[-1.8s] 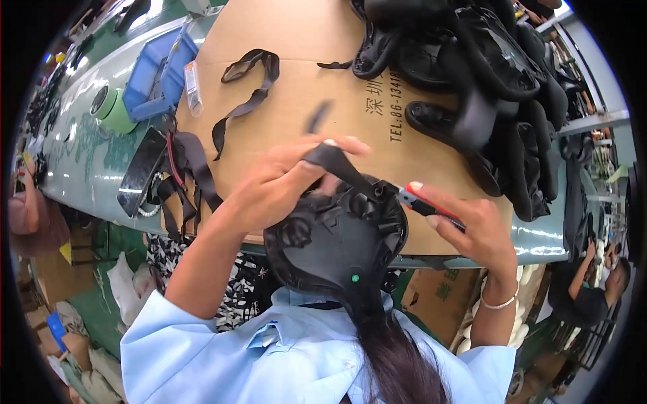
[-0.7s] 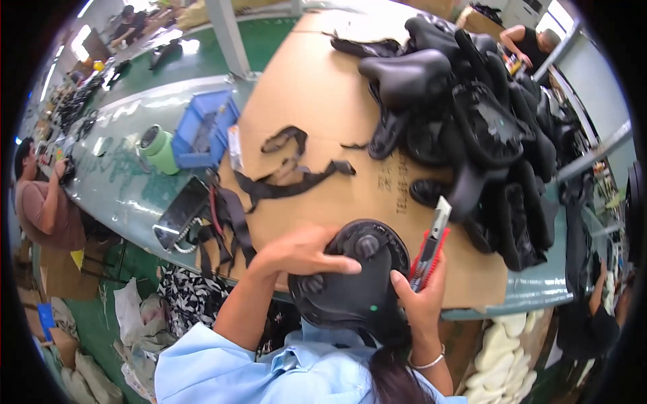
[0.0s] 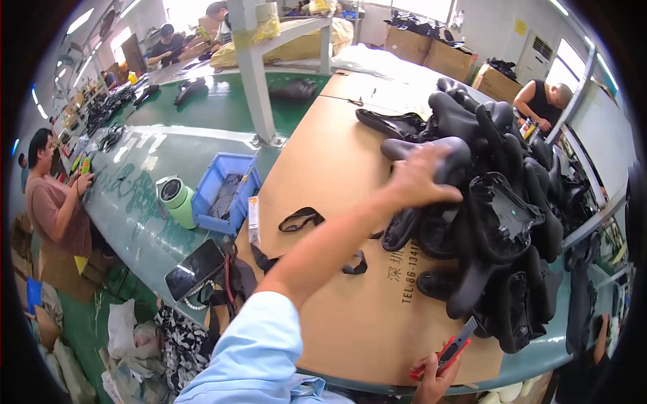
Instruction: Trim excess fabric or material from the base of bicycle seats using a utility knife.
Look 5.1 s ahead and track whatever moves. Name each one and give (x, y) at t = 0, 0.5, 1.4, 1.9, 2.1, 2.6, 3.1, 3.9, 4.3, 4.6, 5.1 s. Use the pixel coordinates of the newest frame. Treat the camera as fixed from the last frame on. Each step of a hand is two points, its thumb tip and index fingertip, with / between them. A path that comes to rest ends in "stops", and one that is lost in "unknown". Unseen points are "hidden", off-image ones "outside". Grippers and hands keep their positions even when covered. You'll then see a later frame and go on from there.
red utility knife: (450, 351) (462, 353) (436, 332) (424, 369) (413, 363) (428, 379) (417, 399) (395, 396) (433, 403) (414, 395) outside
black bicycle seat: (430, 164) (339, 168) (372, 326) (375, 332) (374, 328) (374, 331) (373, 331) (383, 337) (371, 333) (368, 335) (363, 357)
left hand: (454, 194)/(439, 144) (287, 162)/(294, 145) (399, 344)/(388, 342) (396, 351)/(391, 351) (394, 352)/(388, 353) (392, 357)/(386, 354) (393, 356)/(388, 354) (374, 363)/(374, 357) (373, 364)/(371, 358) (395, 352)/(389, 344) (406, 319)/(407, 317)
right hand: (431, 353)/(446, 341) (439, 355)/(457, 340) (414, 350)/(429, 336) (422, 380)/(435, 358) (415, 381)/(425, 358) (428, 390)/(436, 369) outside/(420, 394) outside/(396, 394) outside/(436, 400) outside/(426, 380) outside/(376, 397)

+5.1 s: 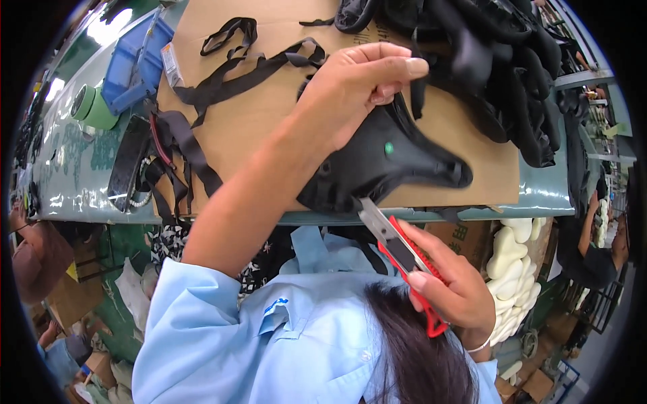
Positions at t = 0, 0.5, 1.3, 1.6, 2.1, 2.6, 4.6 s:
red utility knife: (404, 258) (406, 101) (397, 142) (409, 179) (435, 120) (425, 123) (443, 202)
black bicycle seat: (369, 151) (328, 138) (306, 136) (306, 135) (338, 93) (326, 95) (375, 160)
black fabric strip: hidden hidden hidden hidden (412, 78) hidden (302, 64)
left hand: (416, 78)/(416, 82) (269, 160)/(262, 158) (368, 144)/(354, 161) (344, 133)/(347, 144) (406, 60)/(394, 77) (398, 77)/(371, 68) outside
right hand: (412, 279)/(400, 227) (392, 131)/(394, 120) (434, 174)/(405, 134) (424, 214)/(420, 167) (441, 136)/(432, 93) (431, 146)/(425, 105) (450, 231)/(448, 188)

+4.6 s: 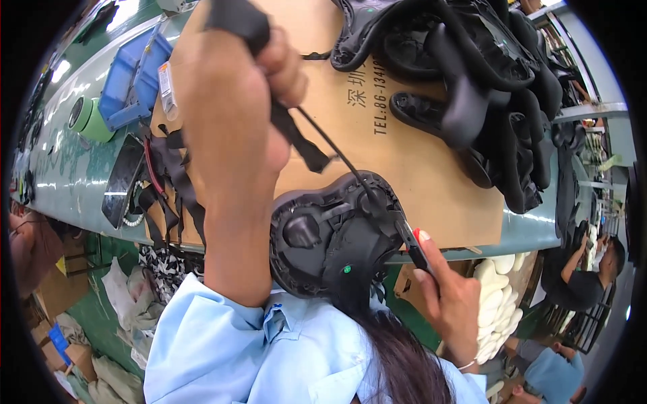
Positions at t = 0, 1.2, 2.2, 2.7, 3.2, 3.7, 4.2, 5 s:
red utility knife: (417, 250) (484, 216) (430, 215) (418, 214) (406, 284) (396, 256) (439, 260) (396, 264)
black bicycle seat: (339, 240) outside hidden hidden hidden hidden hidden hidden
black bicycle seat: (364, 22) (378, 2) (342, 159) (337, 163) (346, 168) (346, 162) (343, 161) (341, 189)
black fabric strip: (283, 116) (214, 94) stops
left hand: outside/(261, 38) (380, 27)/(349, 1) (382, 170)/(374, 169) (382, 182)/(372, 182) (379, 203)/(380, 199) (354, 201)/(351, 194) (357, 203)/(350, 198) (389, 203)/(380, 193)
right hand: (421, 278)/(423, 239) (457, 220)/(479, 199) (425, 230)/(439, 201) (415, 237)/(415, 198) (408, 301)/(420, 269) (403, 278)/(407, 250) (451, 282)/(427, 251) (403, 274)/(404, 240)

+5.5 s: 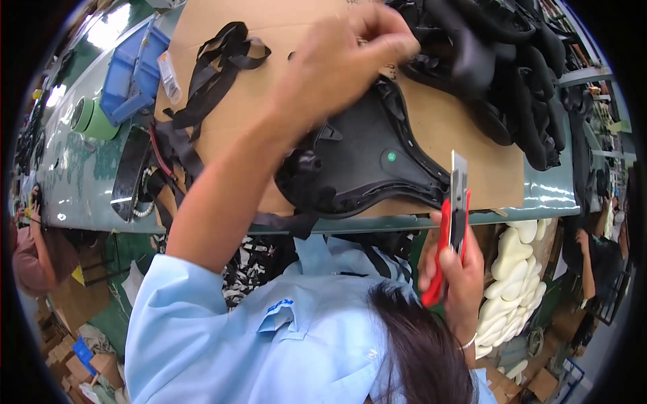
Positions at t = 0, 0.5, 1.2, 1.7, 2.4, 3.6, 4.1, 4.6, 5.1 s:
red utility knife: (452, 227) (408, 89) (431, 187) (427, 173) (402, 205) (440, 159) (443, 224) (456, 193) (504, 158)
black bicycle seat: (359, 157) (339, 167) (332, 173) (312, 148) (345, 123) (345, 214) (359, 202) (362, 211) outside
black fabric strip: hidden hidden hidden hidden outside (389, 113) stops
black fabric strip: hidden hidden hidden hidden hidden (334, 102) (301, 59) stops
left hand: (413, 46)/(403, 43) (287, 172)/(270, 166) (391, 180)/(378, 192) (391, 143)/(372, 136) outside (320, 76)/(330, 121) outside (307, 87)/(290, 58) outside
right hand: (427, 252)/(419, 217) (402, 113)/(401, 94) (458, 216)/(438, 179) (439, 195)/(438, 156) (411, 225)/(419, 187) (454, 173)/(434, 136) (447, 249)/(451, 206) (422, 217)/(465, 177) (483, 163)/(493, 146)

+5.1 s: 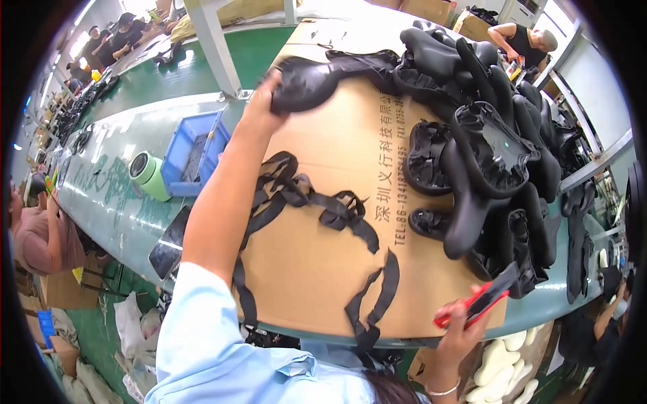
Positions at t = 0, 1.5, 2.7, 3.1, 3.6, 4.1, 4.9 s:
red utility knife: (481, 299) (432, 317) (445, 307) (406, 283) (420, 292) (423, 327) (418, 349)
black bicycle seat: (303, 85) (251, 43) hidden hidden hidden hidden hidden
black bicycle seat: (366, 66) (366, 66) (351, 270) (355, 273) (358, 278) (362, 282) (362, 272)
left hand: (273, 70)/(282, 72) (309, 59)/(309, 61) (360, 244)/(384, 211) (396, 291)/(388, 290) (390, 303)/(382, 303) (387, 313)/(380, 312) (393, 297)/(388, 297)
right hand: (461, 304)/(476, 288) (410, 319)/(424, 310) (435, 314)/(444, 304) (398, 308)/(419, 285) (414, 314)/(428, 293) (428, 341)/(428, 315) (421, 366)/(434, 342)

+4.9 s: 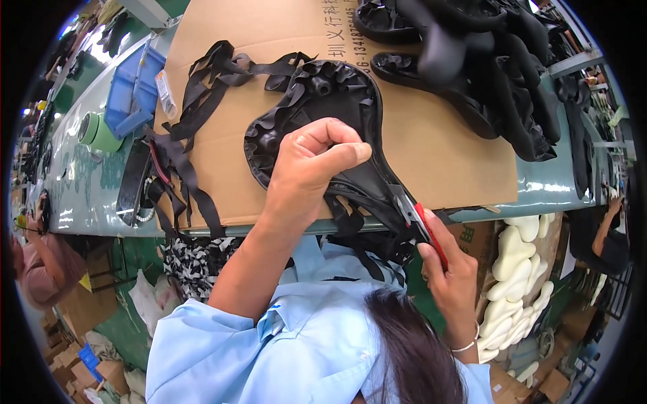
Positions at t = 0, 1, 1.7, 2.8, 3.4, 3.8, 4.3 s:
red utility knife: (422, 227) (398, 225) (410, 220) (384, 92) (403, 196) (399, 196) (411, 159)
black bicycle seat: (323, 136) (343, 136) (342, 141) (330, 178) (313, 173) (316, 170) (293, 140)
left hand: (363, 146)/(355, 147) (351, 183)/(347, 177) (376, 160)/(367, 154) (307, 175)/(288, 164) (370, 186)/(356, 199) (361, 190)/(340, 210) (361, 134)/(355, 133)
right hand: (430, 250)/(439, 215) (417, 253)/(398, 220) (420, 228)/(420, 194) (372, 116)/(373, 99) (429, 232)/(411, 191) (428, 229)/(408, 182) (431, 179)/(422, 135)

